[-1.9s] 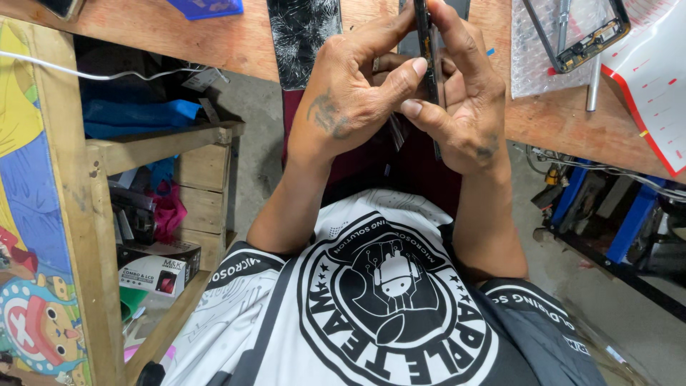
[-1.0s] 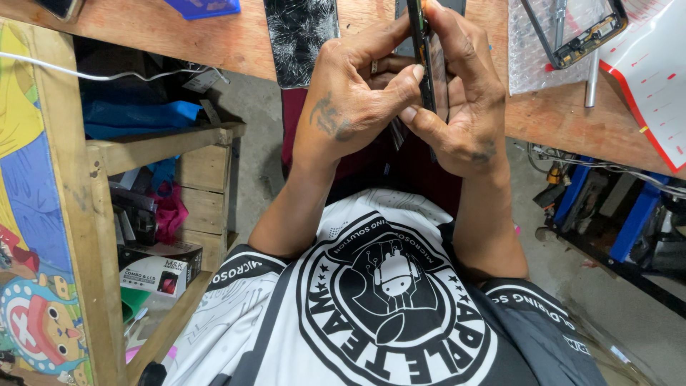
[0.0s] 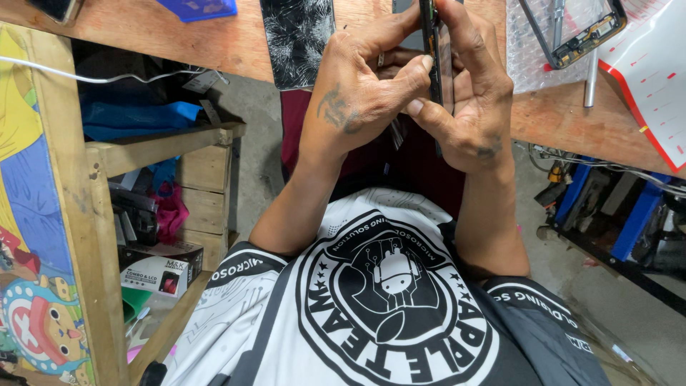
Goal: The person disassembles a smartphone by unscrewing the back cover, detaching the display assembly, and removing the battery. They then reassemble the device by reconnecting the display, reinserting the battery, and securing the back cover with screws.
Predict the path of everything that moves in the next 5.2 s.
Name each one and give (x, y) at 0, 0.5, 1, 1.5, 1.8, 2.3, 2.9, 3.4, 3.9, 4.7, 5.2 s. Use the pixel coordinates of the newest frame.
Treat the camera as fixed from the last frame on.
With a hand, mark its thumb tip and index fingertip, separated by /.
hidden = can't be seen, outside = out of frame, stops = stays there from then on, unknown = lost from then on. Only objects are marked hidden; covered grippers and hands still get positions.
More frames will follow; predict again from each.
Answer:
black Tecno smartphone: (437, 51) (445, 45) (451, 43) (451, 43) (453, 44) (457, 34) (506, 42) (492, 47) (358, 21) (379, 5) (368, 4)
left hand: (421, 65)/outside (437, 58)/outside (443, 55)/outside (445, 60)/outside (443, 59)/outside (457, 49)/outside (408, 43)/(409, 60) (460, 77)/(465, 62) (342, 42)/(344, 35) (352, 51)/(327, 1) (343, 50)/outside
right hand: (409, 106)/(446, 10) (417, 101)/outside (422, 101)/outside (423, 104)/(462, 0) (428, 105)/(464, 3) (434, 104)/(473, 2) (570, 59)/outside (545, 67)/outside (398, 70)/(395, 38) (399, 64)/(403, 32) (387, 67)/(389, 26)

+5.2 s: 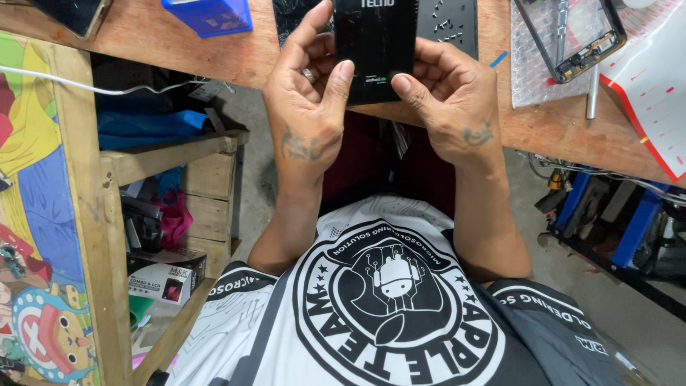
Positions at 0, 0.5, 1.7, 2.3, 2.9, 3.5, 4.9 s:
black Tecno smartphone: (376, 19) (362, 32) (316, 38) (325, 36) stops
dark blue phone housing frame: (563, 19) (553, 23) (521, 65) (493, 90) (481, 93) (478, 100) (473, 116)
left hand: (352, 63)/(325, 12) (334, 69)/(315, 18) (300, 77)/(282, 38) (379, 84)/outside (403, 57)/(420, 28) (404, 65)/(417, 21) (424, 86)/(422, 32)
right hand: (394, 79)/(396, 40) (578, 12)/(589, 8) (536, 36)/(536, 34) (505, 78)/(505, 72) (480, 101)/(466, 102) (485, 99)/(465, 101) (454, 104)/(461, 117)

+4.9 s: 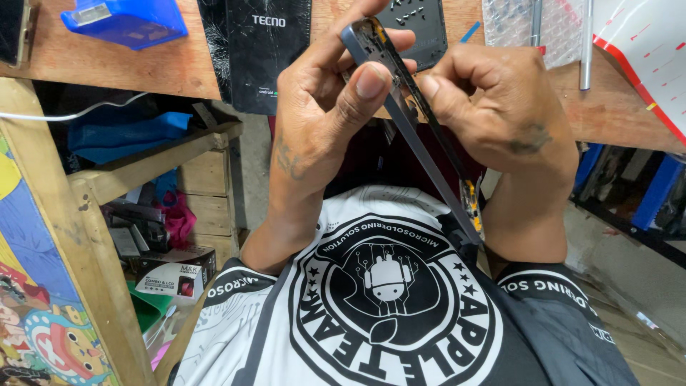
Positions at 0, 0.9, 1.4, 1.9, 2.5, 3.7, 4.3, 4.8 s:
dark blue phone housing frame: (415, 127) (412, 130) (419, 136) (410, 135) (409, 138) (403, 139) (404, 142) (404, 150)
left hand: (375, 84)/(379, 12) (370, 80)/(375, 17) (388, 91)/(381, 18) (373, 91)/(374, 22) (379, 101)/(375, 23) (369, 108)/(371, 24) (385, 112)/(376, 29) (385, 117)/(380, 34)
right hand: (432, 85)/(441, 98) (432, 108)/(425, 105) (421, 95)/(423, 95) (424, 104)/(428, 108) (429, 116)/(424, 114) (432, 116)/(422, 112) (420, 122)/(429, 121) (428, 96)/(419, 97)

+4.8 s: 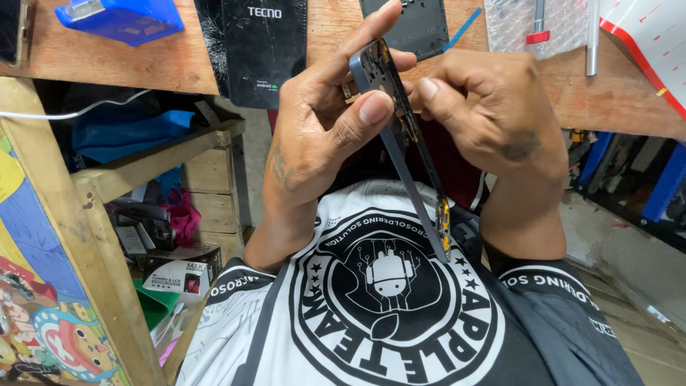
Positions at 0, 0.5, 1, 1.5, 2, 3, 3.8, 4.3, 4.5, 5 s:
dark blue phone housing frame: (405, 143) (405, 132) (405, 127) (409, 130) (410, 131) (401, 143) (411, 151) (390, 154) (380, 151) (368, 149)
left hand: (384, 108)/(379, 23) (380, 99)/(376, 13) (370, 109)/(369, 12) (389, 117)/(374, 16) (390, 117)/(374, 20) (343, 92)/(367, 24) (379, 129)/(376, 35) (330, 126)/(372, 34) (317, 123)/(372, 30) (305, 95)/(379, 35)
right hand: (429, 86)/(420, 88) (419, 95)/(420, 95) (426, 98)/(409, 91) (414, 91)/(412, 87) (418, 89)/(412, 87) (430, 119)/(430, 99) (423, 124)/(426, 86) (427, 126)/(438, 87) (427, 122)/(440, 86) (427, 143)/(436, 99)

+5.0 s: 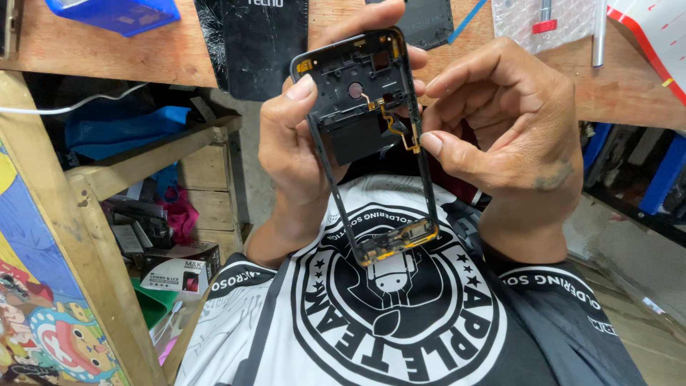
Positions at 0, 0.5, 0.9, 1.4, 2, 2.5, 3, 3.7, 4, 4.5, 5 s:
dark blue phone housing frame: (371, 143) (382, 142) (401, 149) (407, 152) (409, 153) (382, 156) (411, 150) (408, 151) (403, 149) (400, 146) (406, 138)
left hand: (307, 86)/(382, 24) (320, 111)/(379, 56) (368, 103)/(381, 43) (359, 94)/(371, 45) (369, 109)/(378, 46) (317, 105)/(368, 57) (413, 144)/(383, 49) (387, 110)/(376, 44) (375, 100)/(376, 46) (367, 109)/(378, 48) (365, 91)/(375, 38)
right hand: (431, 136)/(440, 91) (413, 126)/(432, 93) (419, 121)/(435, 89) (427, 121)/(439, 94) (429, 124)/(440, 90) (427, 128)/(446, 88) (409, 127)/(439, 92) (427, 115)/(436, 91) (427, 114)/(439, 90) (435, 120)/(449, 88) (449, 107)/(461, 73)

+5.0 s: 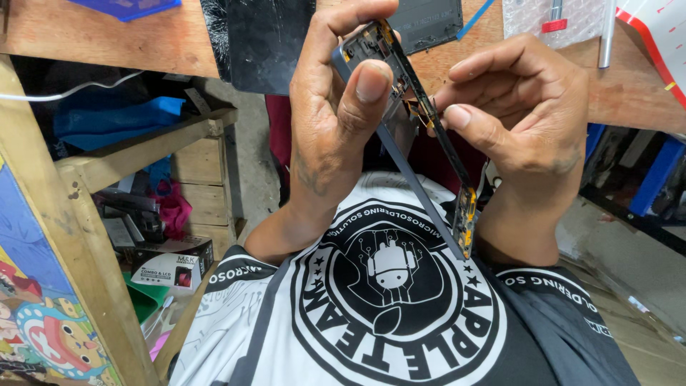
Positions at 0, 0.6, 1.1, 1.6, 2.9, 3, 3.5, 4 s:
dark blue phone housing frame: (412, 135) (404, 121) (388, 115) (386, 117) (395, 119) (395, 117) (409, 112) (421, 118)
tiny thin side button strip: hidden (473, 64) (489, 23) (496, 39) hidden hidden hidden (442, 104)
left hand: (376, 86)/(384, 31) (376, 94)/(371, 23) (352, 81)/(349, 18) (335, 65)/(353, 20) (342, 61)/(363, 24) (337, 61)/(363, 19) (378, 62)/(383, 19) (395, 79)/(392, 23)
right hand: (456, 105)/(468, 70) (474, 67)/(512, 43) (488, 32)/(503, 22) (483, 45)/(508, 14) (490, 49)/(513, 27) (481, 45)/(509, 30) (471, 78)/(503, 48) (454, 91)/(480, 61)

